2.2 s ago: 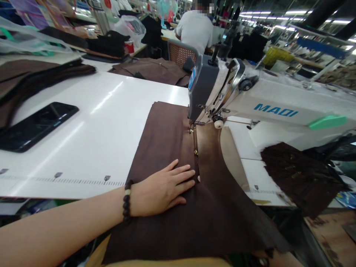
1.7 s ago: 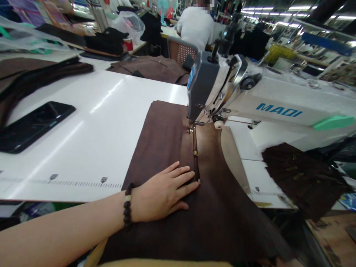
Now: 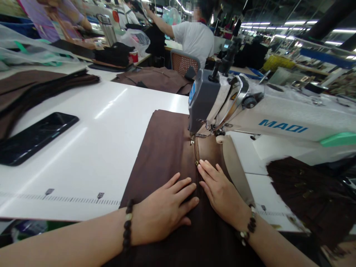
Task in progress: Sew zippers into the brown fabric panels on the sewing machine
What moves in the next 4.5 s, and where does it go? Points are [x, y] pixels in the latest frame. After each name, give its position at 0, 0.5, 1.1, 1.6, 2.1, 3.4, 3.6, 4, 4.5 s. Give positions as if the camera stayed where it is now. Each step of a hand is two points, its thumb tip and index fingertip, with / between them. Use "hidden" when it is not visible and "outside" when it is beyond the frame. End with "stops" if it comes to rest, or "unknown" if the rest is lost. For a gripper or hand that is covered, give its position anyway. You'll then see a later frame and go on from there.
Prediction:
brown fabric panel with zipper: [190, 188] [188, 173] [186, 157] [186, 149] [185, 149] [186, 147] [186, 146] [186, 141] [185, 134]
left hand: [193, 221]/[200, 199] [191, 199]/[197, 182] [190, 178]/[196, 167] [189, 169]/[194, 162] [196, 179]/[198, 163] [194, 179]/[199, 166] [194, 179]/[199, 166] [193, 169]/[198, 160] [193, 158]/[197, 151]
right hand: [204, 181]/[196, 167] [201, 166]/[195, 154] [199, 153]/[194, 142] [198, 148]/[194, 142] [197, 150]/[194, 141] [198, 149]/[194, 141] [197, 148]/[193, 141] [197, 144]/[195, 145] [198, 139]/[195, 142]

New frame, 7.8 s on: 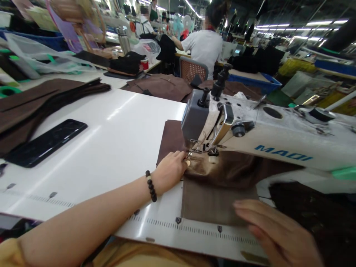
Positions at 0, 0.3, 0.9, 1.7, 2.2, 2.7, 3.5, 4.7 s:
brown fabric panel with zipper: [218, 171] [220, 175] [222, 172] [221, 163] [219, 163] [215, 166] [212, 165] [211, 163]
left hand: [187, 166]/[187, 167] [181, 170]/[188, 168] [188, 164]/[188, 158] [187, 157]/[187, 163] [190, 161]/[195, 167] [194, 168]/[189, 168] [192, 189]/[188, 170] [178, 174]/[173, 174]
right hand: [247, 225]/[234, 206] [208, 220]/[198, 199] [189, 192]/[191, 165] [202, 165]/[196, 162] unknown

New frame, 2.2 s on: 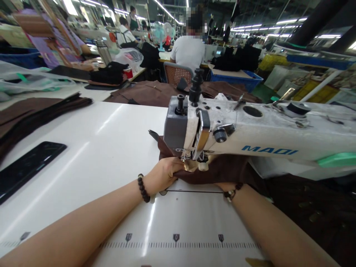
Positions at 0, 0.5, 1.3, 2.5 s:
brown fabric panel with zipper: [211, 168] [209, 170] [206, 170] [204, 169]
left hand: [182, 170]/[188, 175] [188, 176]/[183, 176] [187, 201]/[181, 179] [171, 186]/[166, 187]

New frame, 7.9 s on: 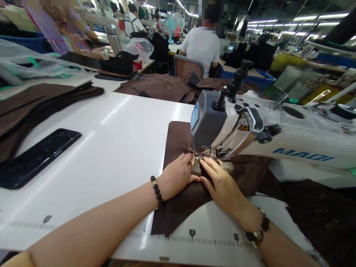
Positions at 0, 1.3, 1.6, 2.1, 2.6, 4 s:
brown fabric panel with zipper: [207, 168] [208, 166] [227, 200] [213, 204] [213, 205] [226, 248]
left hand: [200, 181]/[194, 162] [198, 176]/[194, 160] [193, 171]/[190, 170] [195, 185]/[197, 170] [194, 182]/[196, 169] [223, 264]/[214, 259]
right hand: [203, 175]/[199, 161] [209, 173]/[211, 162] [222, 193]/[210, 189] [207, 184]/[199, 168] [206, 183]/[199, 168] outside/[213, 252]

